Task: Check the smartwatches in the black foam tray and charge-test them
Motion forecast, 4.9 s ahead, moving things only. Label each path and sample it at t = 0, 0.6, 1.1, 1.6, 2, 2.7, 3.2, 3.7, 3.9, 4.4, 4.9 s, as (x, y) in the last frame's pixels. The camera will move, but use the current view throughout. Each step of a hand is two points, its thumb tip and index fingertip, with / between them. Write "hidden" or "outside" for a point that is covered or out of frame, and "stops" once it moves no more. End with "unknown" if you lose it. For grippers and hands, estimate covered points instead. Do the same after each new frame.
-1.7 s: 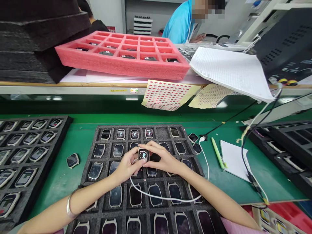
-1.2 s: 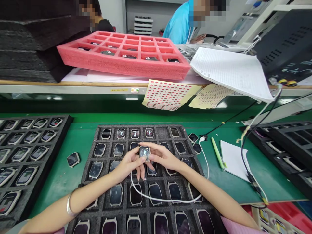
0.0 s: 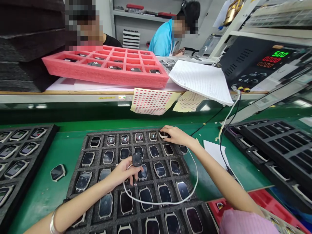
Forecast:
silver square smartwatch: (164, 135) (138, 160) (135, 162) (136, 163) (135, 162) (164, 134) stops
silver square smartwatch: (169, 150) (169, 150) (169, 150) (169, 150) (169, 150) (170, 151) (163, 152) (138, 162) (136, 161) (136, 165) (136, 164)
left hand: (143, 166)/(141, 165) (142, 175)/(142, 162) (140, 165)/(139, 165) (141, 167)/(140, 167) (140, 165)/(138, 167) (141, 171)/(141, 167) (145, 176)/(144, 169) (143, 168)/(146, 164) (142, 166)/(142, 166) (140, 170)/(141, 168) (139, 168)/(139, 171)
right hand: (165, 138)/(159, 133) (138, 170)/(136, 156) (133, 172)/(131, 156) (134, 173)/(132, 156) (134, 172)/(131, 156) (169, 152)/(165, 144) (158, 157)/(158, 144) (141, 167)/(136, 158) (137, 169)/(133, 158) (135, 174)/(133, 159) (135, 176)/(134, 159)

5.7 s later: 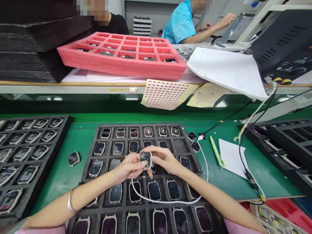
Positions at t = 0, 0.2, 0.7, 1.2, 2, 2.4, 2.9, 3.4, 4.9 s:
left hand: (147, 162)/(150, 167) (148, 158)/(150, 159) (146, 161)/(147, 158) (146, 164)/(146, 161) (147, 165)/(147, 161) (151, 163)/(150, 159) (150, 165)/(148, 164) (149, 166)/(150, 162) (148, 156)/(149, 165)
right hand: (152, 158)/(144, 152) (150, 161)/(143, 147) (147, 166)/(141, 150) (149, 167)/(142, 153) (149, 168)/(142, 153) (148, 164)/(144, 150) stops

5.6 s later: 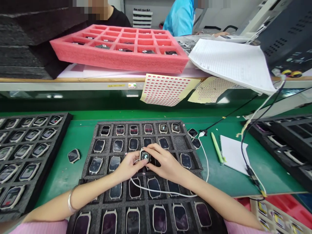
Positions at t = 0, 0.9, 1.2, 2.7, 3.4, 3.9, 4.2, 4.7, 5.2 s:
black charging puck with white cable: hidden hidden hidden (151, 166) (152, 165) (147, 157) hidden hidden hidden
silver square smartwatch: (145, 156) (145, 158) (146, 155) (169, 159) (209, 150) stops
silver square smartwatch: (164, 143) (164, 143) (164, 143) (164, 143) (167, 146) (158, 154) (146, 158) (146, 163) (146, 162)
left hand: (149, 160)/(149, 160) (149, 162)/(150, 161) (147, 154)/(147, 165) (152, 173)/(154, 164) (156, 176)/(155, 173) (154, 174)/(153, 159) (153, 166)/(152, 159) (152, 168)/(152, 163) (151, 167)/(150, 163)
right hand: (148, 162)/(141, 149) (147, 167)/(143, 150) (147, 161)/(143, 148) (171, 168)/(168, 149) (175, 151)/(170, 143) (156, 163)/(155, 147) (145, 166)/(144, 153) (144, 175)/(145, 158) (144, 172)/(144, 158)

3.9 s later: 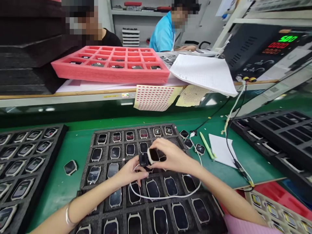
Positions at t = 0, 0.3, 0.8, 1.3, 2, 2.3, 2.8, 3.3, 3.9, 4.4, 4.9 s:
black charging puck with white cable: (143, 159) hidden hidden hidden hidden (143, 164) (132, 166) (132, 165) hidden hidden hidden
silver square smartwatch: (153, 155) (143, 160) (143, 165) (143, 164) (143, 165) (152, 154) (158, 137) (158, 140) (157, 144) stops
silver square smartwatch: (144, 148) (144, 148) (144, 148) (144, 148) (144, 148) (144, 148) (144, 148) (144, 147) (133, 164) (130, 166) (130, 166)
left hand: (151, 174)/(150, 161) (149, 167)/(148, 161) (148, 169)/(148, 165) (148, 168)/(147, 165) (148, 168)/(148, 164) (150, 174)/(150, 163) (137, 174)/(137, 170) (136, 173)/(136, 167) (137, 179)/(137, 163) (134, 168)/(134, 167) (134, 168)/(134, 166)
right hand: (152, 164)/(150, 149) (143, 169)/(141, 156) (142, 177)/(142, 160) (142, 175)/(141, 160) (141, 175)/(141, 162) (151, 162)/(149, 148) (156, 143)/(155, 133) (148, 152)/(143, 146) (133, 171)/(127, 161) (130, 174)/(125, 160) (130, 175)/(125, 159)

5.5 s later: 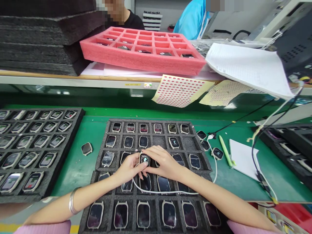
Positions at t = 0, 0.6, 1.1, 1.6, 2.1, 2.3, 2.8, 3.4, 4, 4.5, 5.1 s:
black charging puck with white cable: hidden hidden hidden (134, 161) (132, 154) (131, 155) hidden hidden hidden hidden (125, 156)
silver square smartwatch: (144, 159) (144, 159) (144, 160) (160, 143) stops
silver square smartwatch: (143, 141) (143, 141) (143, 141) (143, 141) (143, 140) (137, 152) (132, 157) (132, 159) (132, 161) (132, 161) (142, 139)
left hand: (150, 163)/(149, 161) (150, 163)/(149, 161) (150, 164)/(149, 161) (140, 168)/(139, 165) (135, 159)/(136, 159) (138, 169)/(138, 159) (137, 161)/(136, 161) (137, 165)/(134, 164) (137, 166)/(135, 164) (137, 166)/(135, 165) (132, 166)/(133, 157)
right hand: (144, 170)/(141, 152) (145, 168)/(141, 153) (144, 168)/(141, 154) (160, 147)/(157, 135) (142, 147)/(140, 136) (138, 159)/(134, 145) (132, 164)/(129, 153) (133, 166)/(129, 155) (133, 167)/(129, 155) (133, 168)/(129, 156) (143, 145)/(141, 135)

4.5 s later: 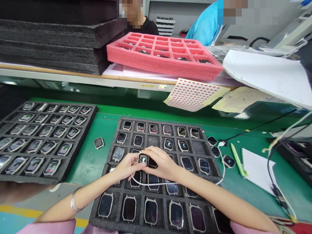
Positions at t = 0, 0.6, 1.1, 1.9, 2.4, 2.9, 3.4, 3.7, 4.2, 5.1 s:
black charging puck with white cable: hidden (136, 154) (130, 151) hidden hidden hidden hidden hidden hidden hidden
silver square smartwatch: (143, 159) (153, 139) (152, 139) stops
silver square smartwatch: (138, 140) (138, 140) (139, 139) (128, 153) (128, 152) (128, 153) (126, 154) (126, 150) (128, 153) (128, 155)
left hand: (148, 164)/(145, 164) (144, 163)/(144, 156) (135, 160)/(137, 155) (133, 156)/(133, 155) (130, 156)/(132, 156) (130, 156)/(130, 159) (126, 158)/(129, 162) (129, 154)/(132, 153) (128, 155)/(131, 153) (129, 156)/(130, 155)
right hand: (144, 166)/(140, 154) (153, 145)/(152, 135) (137, 144)/(136, 137) (130, 159)/(124, 148) (127, 160)/(123, 147) (127, 162)/(124, 146) (128, 155)/(122, 149) (130, 154)/(124, 142) (129, 159)/(124, 147) (129, 161)/(125, 148)

